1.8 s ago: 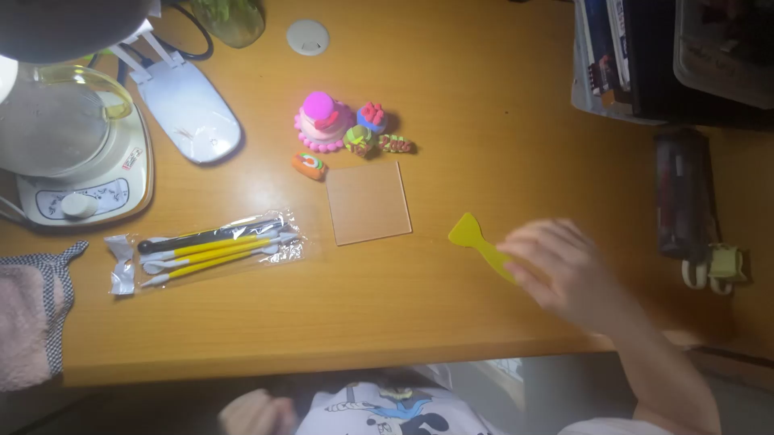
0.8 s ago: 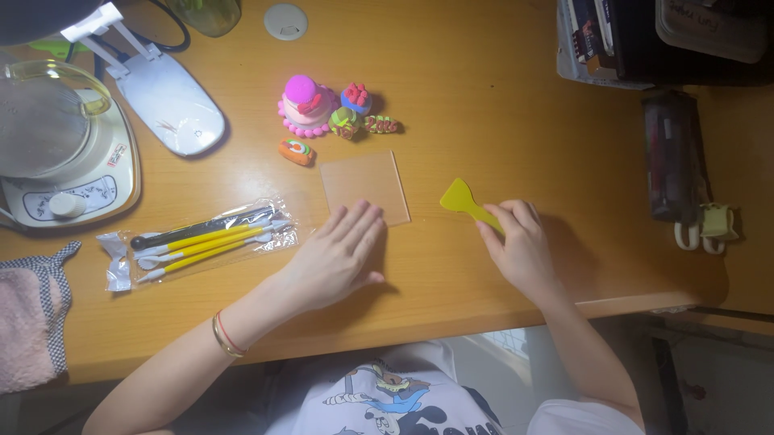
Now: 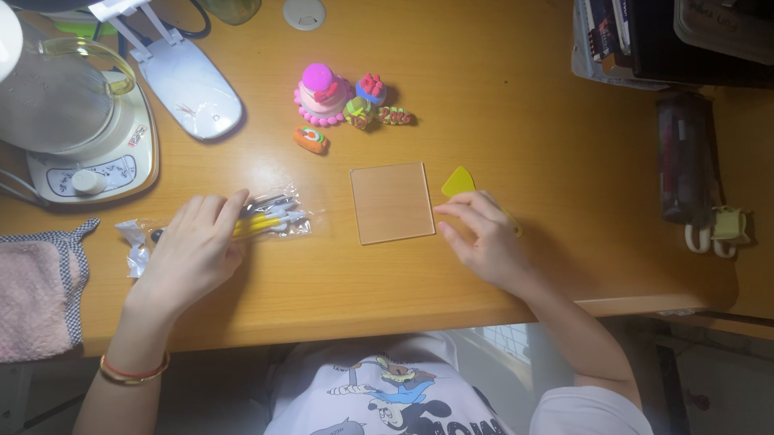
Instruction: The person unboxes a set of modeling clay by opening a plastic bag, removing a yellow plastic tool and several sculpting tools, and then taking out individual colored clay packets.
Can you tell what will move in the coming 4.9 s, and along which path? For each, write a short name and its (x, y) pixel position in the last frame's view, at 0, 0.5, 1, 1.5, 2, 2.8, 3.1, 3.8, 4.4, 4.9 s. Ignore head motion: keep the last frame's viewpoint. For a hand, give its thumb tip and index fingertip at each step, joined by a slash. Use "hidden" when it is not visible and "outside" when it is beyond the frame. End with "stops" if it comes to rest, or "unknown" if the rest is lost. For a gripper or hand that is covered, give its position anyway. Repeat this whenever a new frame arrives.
clear plastic tool bag: (224, 228) (258, 225) (282, 191) (293, 218) (294, 226) (169, 200) (157, 217) stops
bunch of yellow and black sculpting tools: (239, 226) (278, 219) (312, 195) (387, 181) (395, 172) (442, 153) (496, 157) (497, 183) (393, 203) (386, 197)
yellow sculpting tool with white tips: hidden hidden hidden hidden hidden (397, 132) (429, 154) stops
left hand: (219, 244)/(243, 196) (266, 249)/(277, 206) (324, 198)/(355, 192) (342, 209)/(361, 178) (333, 209)/(356, 174) (135, 200)/(156, 171) (133, 248)/(147, 191) (406, 253)/(404, 183) (402, 221)/(393, 237) (386, 202)/(394, 225)
right hand: (442, 223)/(437, 212) (410, 221)/(397, 206) (413, 187)/(390, 173) (420, 160)/(398, 157) (421, 143)/(403, 151) (497, 117)/(487, 127) (555, 120)/(543, 130) (539, 116)/(514, 140) (422, 162)/(410, 149) (436, 158)/(443, 152)

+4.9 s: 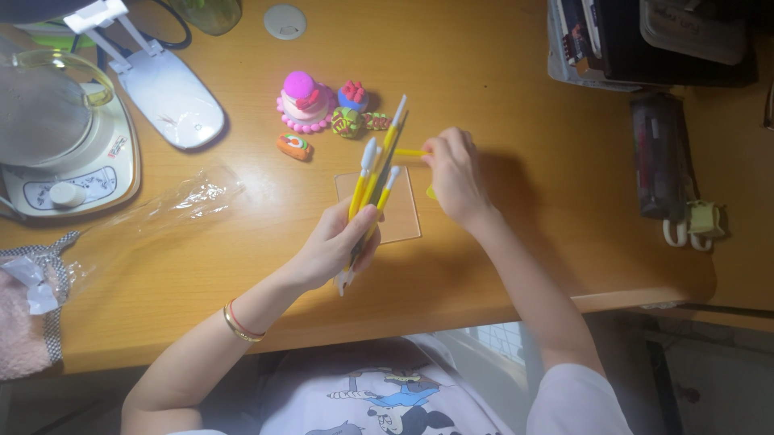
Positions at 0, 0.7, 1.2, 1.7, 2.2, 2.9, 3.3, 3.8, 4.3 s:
bunch of yellow and black sculpting tools: (370, 197) (367, 186) (361, 186) (391, 207) (442, 166) (485, 147) (480, 155) (471, 166) (468, 166)
yellow sculpting tool with white tips: (414, 153) (376, 198) (373, 191) (403, 208) hidden hidden hidden hidden hidden
left hand: (371, 203)/(380, 226) (376, 188)/(379, 198) (374, 185)/(380, 207) (424, 213)/(422, 221) (450, 220)/(443, 224) (389, 266)/(403, 208) (431, 230)/(446, 181) (454, 195)/(466, 148) (451, 198)/(461, 149)
right hand: (421, 161)/(427, 154) (378, 206)/(375, 205) (376, 198)/(381, 186) (378, 190)/(368, 203) (431, 149)/(432, 161) (476, 157)/(478, 137) (474, 164)/(475, 141) (461, 172)/(469, 145) (461, 177)/(468, 140)

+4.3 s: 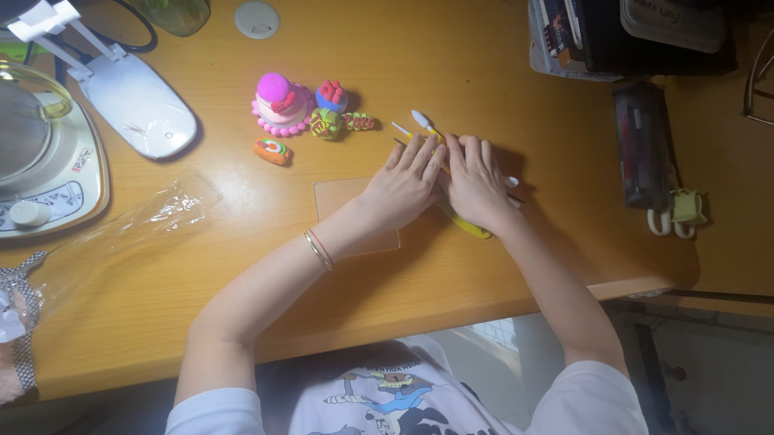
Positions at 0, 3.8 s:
bunch of yellow and black sculpting tools: (451, 163) (461, 180)
right hand: (443, 176)/(449, 138) (557, 313)/(551, 316)

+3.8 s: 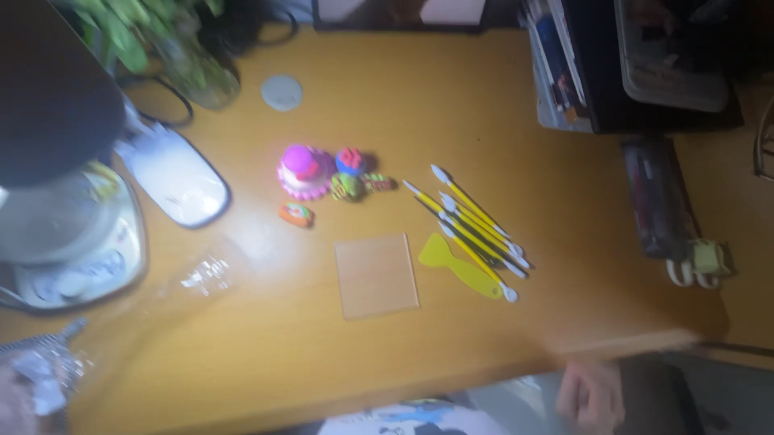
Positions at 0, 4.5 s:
right hand: (577, 367)/(571, 369) (464, 415)/(445, 340)

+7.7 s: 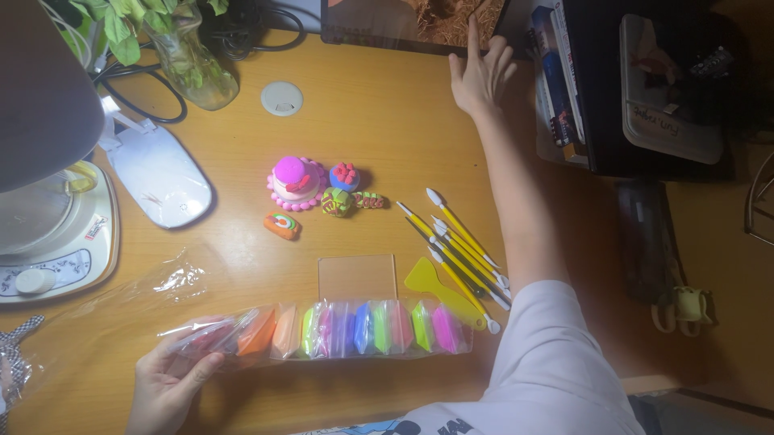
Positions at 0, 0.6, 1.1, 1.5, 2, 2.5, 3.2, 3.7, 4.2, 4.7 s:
clear pack of colored clay packets: (324, 332) (326, 333) (325, 333) (325, 335) (326, 335) (324, 328) (324, 333) (323, 356) (343, 345) (361, 313)
left hand: (219, 358)/(218, 326) (220, 359)/(221, 328) (220, 359)/(220, 328) (220, 362)/(218, 328) (220, 362)/(220, 329) (219, 356)/(215, 326) (237, 366)/(223, 329) (244, 390)/(221, 366) (223, 395)/(184, 368) (216, 367)/(211, 364)
right hand: (453, 54)/(472, 16) (461, 65)/(471, 36) (454, 57)/(465, 24) (460, 76)/(470, 53) (455, 76)/(468, 51) (476, 96)/(476, 76) (426, 375)/(416, 328) (437, 357)/(440, 321) (454, 349)/(473, 357) (454, 352)/(467, 306)

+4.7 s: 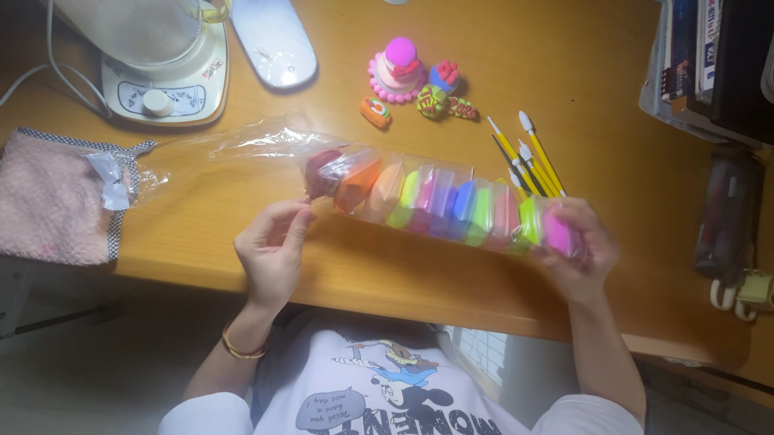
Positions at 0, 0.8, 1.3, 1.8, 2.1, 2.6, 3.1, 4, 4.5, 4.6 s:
clear pack of colored clay packets: (441, 203) (414, 257) (413, 254) (399, 252) (394, 246) (394, 244) (396, 244) (397, 245) (405, 242) (410, 240)
left hand: (310, 211)/(306, 207) (281, 235)/(305, 242) (295, 238)/(294, 245) (286, 213)/(287, 221) (278, 207)/(281, 212) (288, 225)/(289, 209) (295, 220)/(303, 217) (304, 215)/(300, 220) (312, 181)/(321, 182) (322, 190)/(331, 189)
right hand: (531, 253)/(553, 215) (510, 241)/(508, 216) (507, 245)/(506, 221) (495, 248)/(493, 217) (525, 244)/(515, 223) (573, 357)/(553, 351) (508, 364)/(492, 349) (381, 272)/(369, 261) (421, 307)/(406, 296) (470, 299)/(478, 306)

